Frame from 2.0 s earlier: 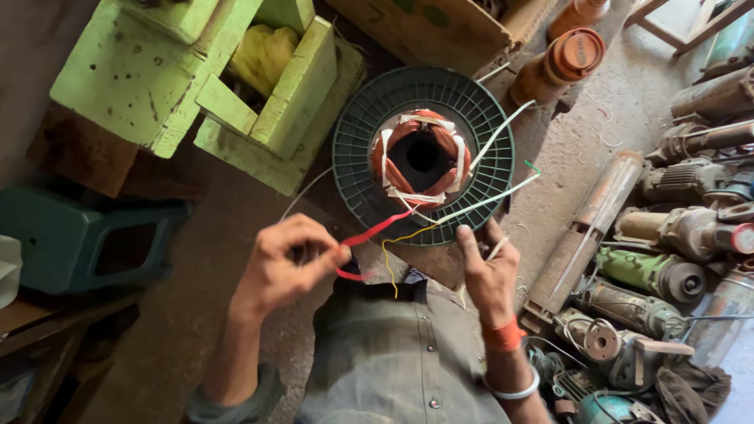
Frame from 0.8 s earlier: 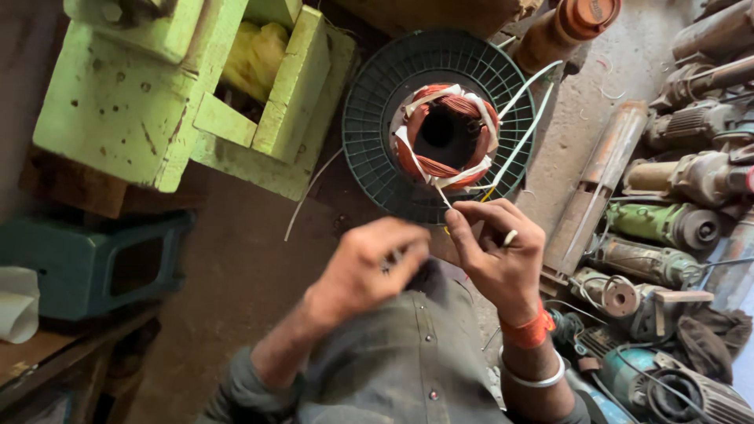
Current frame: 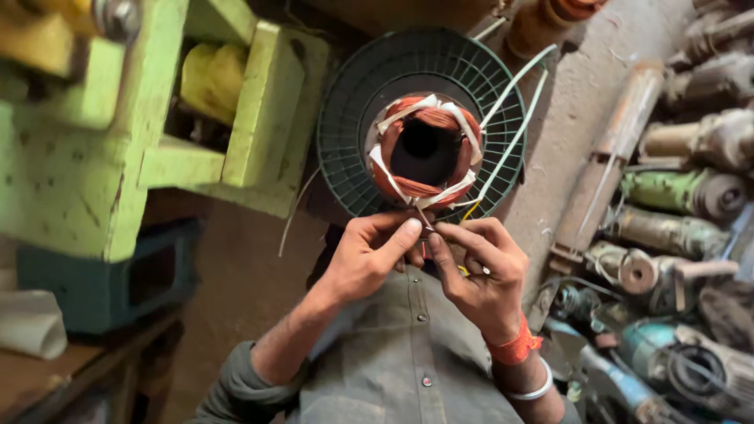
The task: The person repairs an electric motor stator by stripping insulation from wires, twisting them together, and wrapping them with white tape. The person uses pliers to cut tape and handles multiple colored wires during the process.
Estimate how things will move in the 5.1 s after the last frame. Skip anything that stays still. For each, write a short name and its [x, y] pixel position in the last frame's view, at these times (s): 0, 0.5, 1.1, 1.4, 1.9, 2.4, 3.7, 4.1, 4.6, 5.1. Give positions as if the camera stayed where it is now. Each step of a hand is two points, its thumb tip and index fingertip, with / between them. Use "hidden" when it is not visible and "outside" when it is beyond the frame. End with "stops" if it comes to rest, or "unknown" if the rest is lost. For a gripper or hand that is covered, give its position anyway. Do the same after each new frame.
red lead wire: [425, 239] [421, 235] [422, 228] [417, 229] [419, 221] [421, 216] [420, 223] stops
short white insulation sleeve: [485, 270] [470, 268] [485, 247] [481, 252] [483, 236] [482, 233] [455, 235] [456, 233] [460, 231] [454, 225]
left hand: [413, 226]/[431, 229] [416, 221]/[425, 226] [414, 216]/[428, 224] [412, 215]/[427, 224] [410, 210]/[423, 220] [413, 219]/[421, 217] [408, 218]/[424, 220] [411, 218]/[428, 224] stops
right hand: [437, 239]/[443, 221] [431, 231]/[439, 216] [433, 223]/[437, 221] [433, 223]/[436, 220] [433, 216]/[435, 214] [436, 219]/[441, 213] [425, 229]/[432, 221] stops

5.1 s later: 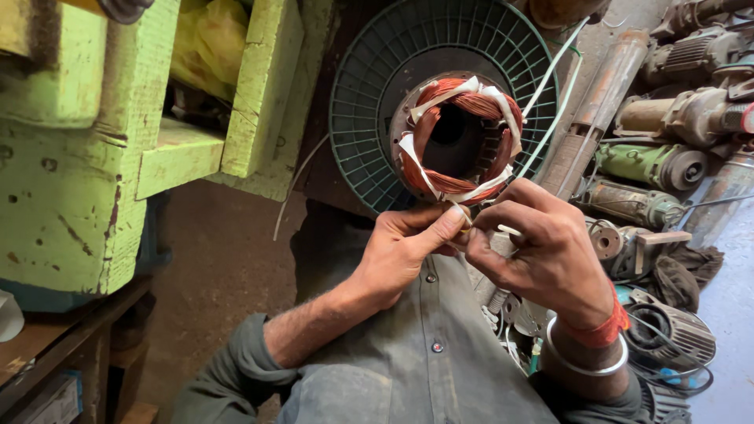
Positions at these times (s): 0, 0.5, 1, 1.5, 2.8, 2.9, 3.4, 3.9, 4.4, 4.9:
red lead wire: [467, 226] [467, 228] [471, 226] [475, 249] [499, 205] [500, 204] [500, 202] [498, 201] [475, 236] [493, 203]
short white insulation sleeve: [509, 230] [511, 236] [532, 259] [545, 250] [512, 265] [516, 263] [520, 264] [514, 263] [511, 259] [507, 244]
left hand: [452, 215]/[470, 221] [454, 218]/[469, 225] [452, 214]/[469, 225] [470, 229]/[480, 207] [489, 203]/[497, 189] [489, 201]/[498, 187] [494, 200]/[500, 188] [494, 204]/[499, 190] [494, 208]/[502, 190] [489, 204]/[503, 190]
right hand: [475, 236]/[481, 225] [475, 238]/[482, 226] [473, 235]/[480, 215] [497, 216]/[500, 208] [501, 204]/[517, 199] [502, 204]/[517, 199] [501, 202]/[516, 199] [503, 205]/[512, 199] [498, 202]/[509, 197] [493, 202]/[509, 201]

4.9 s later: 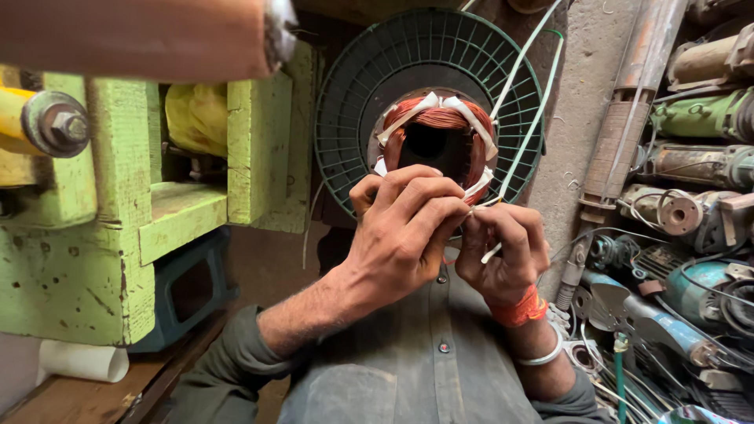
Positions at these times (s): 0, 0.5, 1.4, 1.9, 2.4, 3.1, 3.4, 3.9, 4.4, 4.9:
red lead wire: [468, 214] [451, 265] [478, 255] [479, 237] [480, 227] [480, 248] [452, 237] [450, 240] [438, 271] [430, 261]
short white insulation sleeve: [491, 252] [521, 257] [541, 221] [544, 230] [549, 237] [554, 287] [530, 290] [511, 300] [467, 269] [423, 265]
left hand: [458, 218]/[464, 203] [464, 226]/[470, 209] [456, 229]/[474, 217] [448, 233]/[471, 217] [452, 231]/[474, 215] [452, 266]/[441, 255] [466, 273]/[456, 266] [463, 266]/[456, 251] [438, 326]/[446, 323] [436, 322]/[447, 310]
right hand: [472, 213]/[483, 210] [477, 219]/[486, 215] [480, 231]/[480, 229] [483, 235]/[481, 230] [485, 229]/[487, 226] [492, 289]/[488, 268] [499, 319]/[484, 295] [515, 325]/[494, 296] [468, 287]/[470, 273] [421, 266]/[423, 259]

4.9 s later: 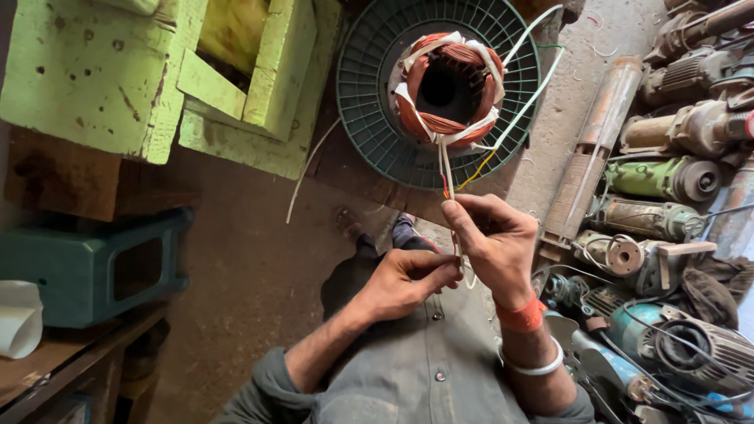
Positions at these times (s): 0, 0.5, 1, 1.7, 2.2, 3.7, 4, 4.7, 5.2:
red lead wire: [451, 218] [453, 217] [454, 217] [445, 204] [434, 197] [401, 196] stops
long white insulation sleeve: hidden hidden hidden hidden hidden [445, 318] [339, 99] [333, 66] [358, 109]
dark metal scissors: hidden hidden hidden [536, 129] [536, 129] [536, 129] [536, 129] [517, 134] [535, 274]
left hand: [452, 272]/[461, 267] [465, 272]/[470, 268] [472, 264]/[472, 269] [469, 263]/[472, 263] [465, 260]/[470, 259] [340, 313]/[331, 312] [299, 256]/[311, 256] [289, 250]/[300, 241] [311, 254]/[319, 245]
right hand: [451, 206]/[453, 202] [450, 198]/[449, 204] [452, 196]/[450, 205] [492, 254]/[502, 239] [480, 267]/[497, 267] [554, 365]/[526, 351] unknown

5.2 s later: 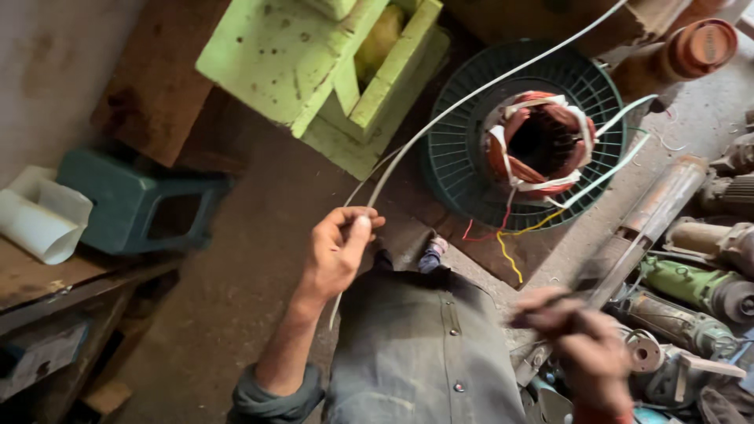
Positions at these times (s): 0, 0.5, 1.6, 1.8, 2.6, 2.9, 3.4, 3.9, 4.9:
red lead wire: [497, 230] [497, 230] [491, 237] [500, 247] [523, 261] [522, 259] [525, 261] [518, 262] [529, 243]
long white insulation sleeve: [459, 104] [440, 123] [474, 166] stops
cut piece of white sleeve: hidden hidden [448, 254] [439, 270] [428, 289] [444, 292] [445, 292] [408, 292] [419, 283]
dark metal scissors: [571, 294] [375, 235] [573, 256] [569, 243] stops
left hand: [365, 217]/[372, 213] [348, 215]/[345, 209] [464, 265]/[460, 257] [459, 287]/[454, 279] [438, 297]/[442, 289] [447, 301]/[446, 301] [451, 303]/[448, 300] [447, 295]/[450, 286] [471, 288]/[464, 283]
right hand: [552, 331]/[535, 315] [401, 268]/[382, 246] [543, 254]/[566, 242] [508, 295]/[518, 274] [474, 294]/[463, 289] [476, 292]/[467, 288] [473, 285]/[467, 282] [464, 290]/[457, 288] [491, 274]/[479, 278]

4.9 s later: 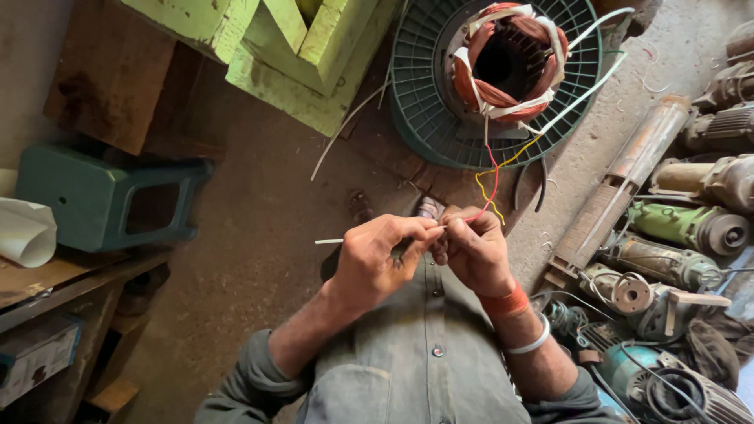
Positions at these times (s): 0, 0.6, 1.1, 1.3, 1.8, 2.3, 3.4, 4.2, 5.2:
red lead wire: [495, 183] [494, 181] [493, 171] [489, 170] [475, 166] [470, 159] [479, 167] [460, 148] [431, 165]
cut piece of white sleeve: [377, 237] [360, 227] [364, 233] [364, 234] [371, 232] [385, 228] [460, 199] [425, 220] [433, 174]
left hand: [434, 237]/[424, 232] [434, 233]/[432, 224] [428, 222]/[426, 217] [428, 224]/[426, 220] [432, 218]/[428, 219] [446, 214]/[449, 207] [472, 193]/[458, 196] [451, 171]/[432, 173] [424, 110]/[404, 103]
right hand: [462, 224]/[450, 230] [456, 215]/[448, 221] [454, 205]/[444, 207] [461, 201]/[452, 209] [468, 191]/[458, 199] [476, 181]/[465, 185] [471, 209]/[451, 213] [405, 274]/[404, 263] [443, 268]/[445, 252]

